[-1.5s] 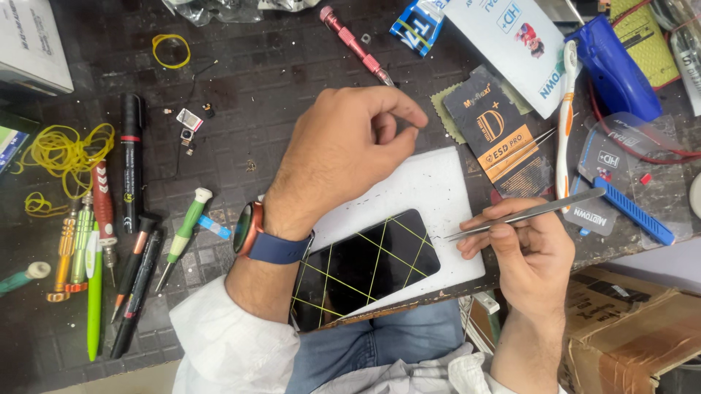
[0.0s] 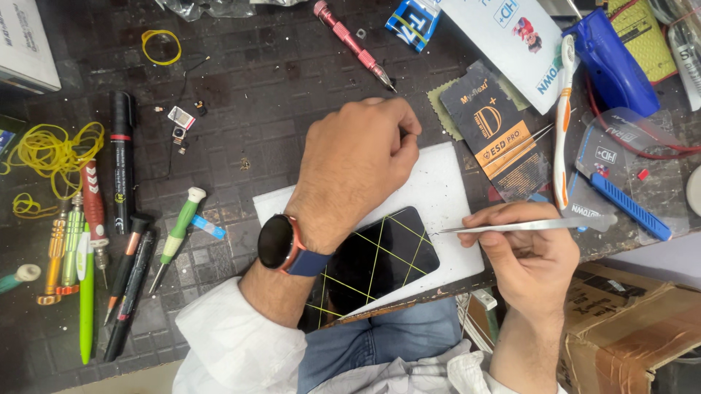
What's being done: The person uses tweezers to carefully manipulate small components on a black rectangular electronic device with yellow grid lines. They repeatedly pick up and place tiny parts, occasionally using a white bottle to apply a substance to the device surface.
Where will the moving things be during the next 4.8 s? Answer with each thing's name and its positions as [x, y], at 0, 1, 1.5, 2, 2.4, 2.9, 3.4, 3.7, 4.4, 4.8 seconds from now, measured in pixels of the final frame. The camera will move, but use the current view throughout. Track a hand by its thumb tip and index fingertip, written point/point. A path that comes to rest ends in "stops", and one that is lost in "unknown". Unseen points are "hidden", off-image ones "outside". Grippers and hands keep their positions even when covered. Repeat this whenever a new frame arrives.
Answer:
metal tweezers: [524, 225] [513, 252] [512, 255] [496, 272] [508, 257] [522, 262] [515, 262] stops
right hand: [487, 232]/[499, 217] [465, 240]/[480, 233] [463, 240]/[479, 234] [443, 242]/[451, 240] [452, 240]/[458, 239] [464, 249]/[470, 242] [456, 250]/[464, 245] stops

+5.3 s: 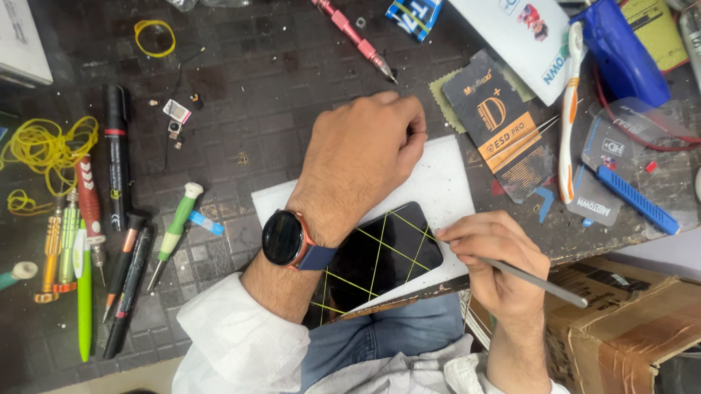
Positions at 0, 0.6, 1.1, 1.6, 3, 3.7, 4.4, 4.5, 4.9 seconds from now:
metal tweezers: [510, 270] [518, 262] [504, 275] [528, 251] [499, 276] [520, 256] [511, 266] [503, 273] [496, 286]
left hand: [418, 131]/[409, 134] [419, 130]/[408, 131] [418, 127]/[407, 128] [432, 190]/[418, 165] [427, 206]/[418, 193] stops
right hand: [454, 243]/[459, 243] [459, 240]/[466, 240] [455, 236]/[459, 234] [468, 238]/[479, 230] [449, 241]/[456, 238] [462, 231]/[473, 232] [455, 232]/[465, 237] [450, 237]/[458, 239] [454, 238]/[460, 241]

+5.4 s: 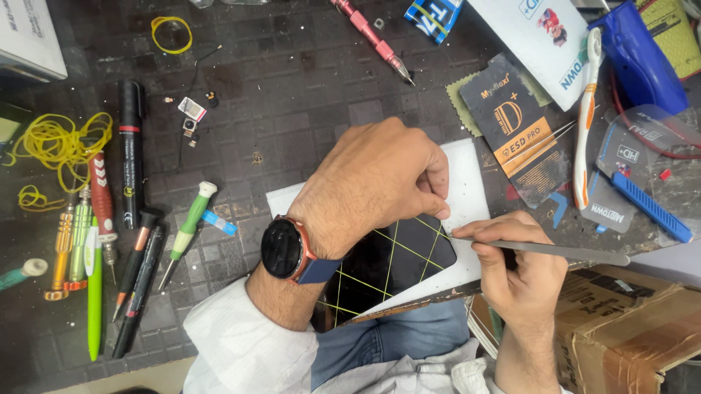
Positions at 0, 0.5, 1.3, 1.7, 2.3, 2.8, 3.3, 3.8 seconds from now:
metal tweezers: [539, 248] [537, 252] [524, 272] [492, 194] [461, 108] stops
white plastic bottle with red label: outside outside outside outside outside outside outside [653, 282]
left hand: [440, 214]/[430, 198] [443, 214]/[430, 198] [442, 212]/[432, 195] [450, 210]/[438, 181] [445, 200]/[438, 177] stops
right hand: [476, 233]/[489, 231] [475, 236]/[486, 235] [467, 237]/[477, 239] [490, 214]/[531, 175] outside outside outside [620, 299]/[672, 232]

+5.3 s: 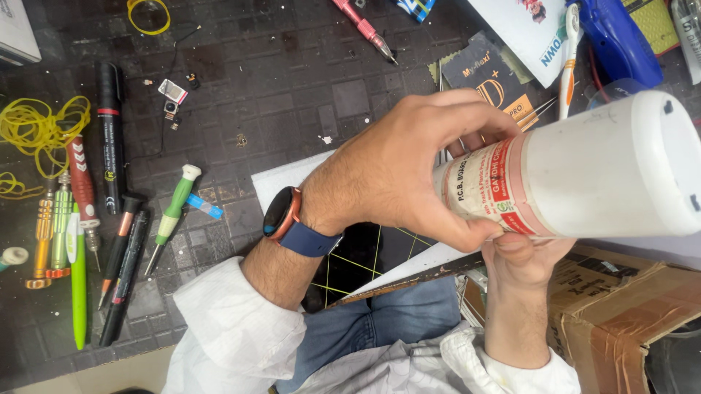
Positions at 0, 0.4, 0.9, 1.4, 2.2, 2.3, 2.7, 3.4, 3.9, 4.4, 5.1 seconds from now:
white plastic bottle with red label: [570, 177] [567, 179] [565, 175] [562, 190] [564, 206] [564, 206] [563, 207] [563, 194] [568, 184] [573, 173] [500, 213]
left hand: [485, 235]/[516, 137] [486, 227]/[505, 150] [486, 233]/[514, 142] [478, 229]/[504, 165] [474, 232]/[491, 179] [475, 232]/[492, 179] [473, 231]/[492, 179] [483, 231]/[501, 168] [486, 224]/[504, 162] [502, 221]/[511, 152] [470, 212]/[455, 186]
right hand: [511, 238]/[549, 153] [507, 230]/[537, 168] [507, 242]/[549, 156] [500, 222]/[533, 170] [493, 226]/[525, 175] [493, 225]/[526, 174] [494, 226]/[527, 172] [507, 230]/[536, 167] [510, 226]/[545, 163] [536, 219]/[559, 155] [468, 245]/[509, 176]

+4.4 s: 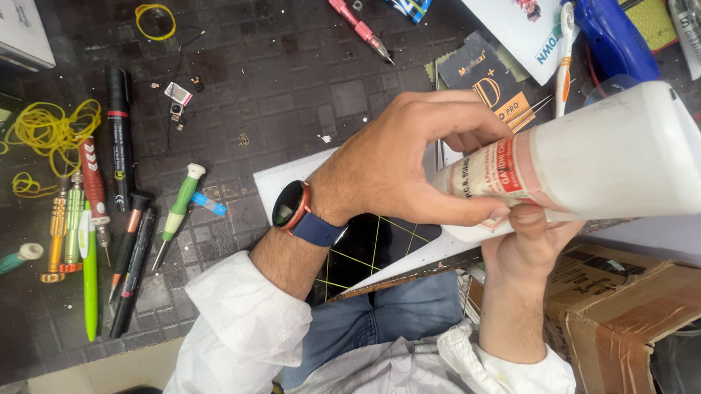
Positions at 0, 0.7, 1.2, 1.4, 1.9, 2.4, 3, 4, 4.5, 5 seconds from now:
metal tweezers: [438, 109] [438, 109] [438, 109] [438, 109] [438, 109] [438, 109] [438, 109] [436, 95] [532, 154] [526, 186]
white plastic bottle with red label: [564, 166] [489, 206] [456, 232] [459, 229] [546, 244] outside outside [695, 144] stops
left hand: [496, 215]/[505, 147] [464, 206]/[451, 181] [457, 223]/[430, 188] [456, 221]/[432, 187] [470, 167]/[444, 158] [467, 143]/[446, 141] [460, 113]/[437, 121] [419, 121]/[393, 131] stops
right hand: [532, 214]/[556, 151] [466, 240]/[504, 171] [440, 250]/[462, 175] [441, 251]/[465, 175] [510, 257]/[613, 183] outside outside [445, 140]/[459, 135] [497, 180]/[513, 164] [481, 200]/[491, 185]

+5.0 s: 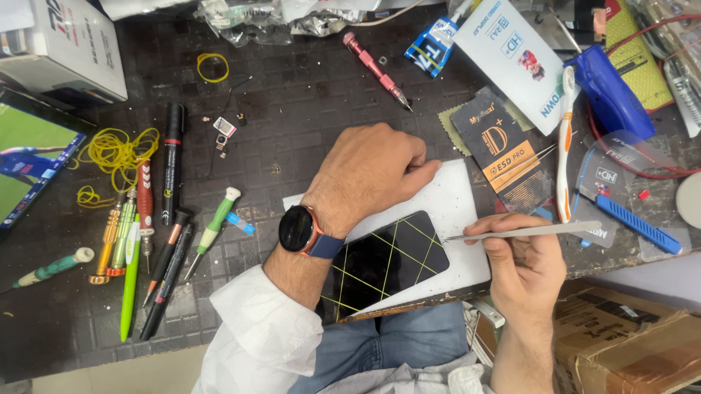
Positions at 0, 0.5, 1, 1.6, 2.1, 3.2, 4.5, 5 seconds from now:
metal tweezers: [524, 232] [515, 233] [509, 256] [494, 267] [508, 252] [512, 251] [503, 257] [494, 267]
left hand: [433, 165]/[409, 174] [433, 166]/[408, 174] [444, 203]/[418, 198] [437, 217]/[422, 211] [436, 220]/[421, 208] [432, 242]/[421, 196] [413, 249]/[422, 206] [413, 248]/[423, 205]
right hand: [488, 238]/[498, 225] [481, 240]/[492, 227] [473, 245]/[485, 242] [465, 246]/[479, 243] [469, 246]/[484, 238] [455, 246]/[475, 238] [465, 242]/[487, 239] [462, 244]/[482, 243]

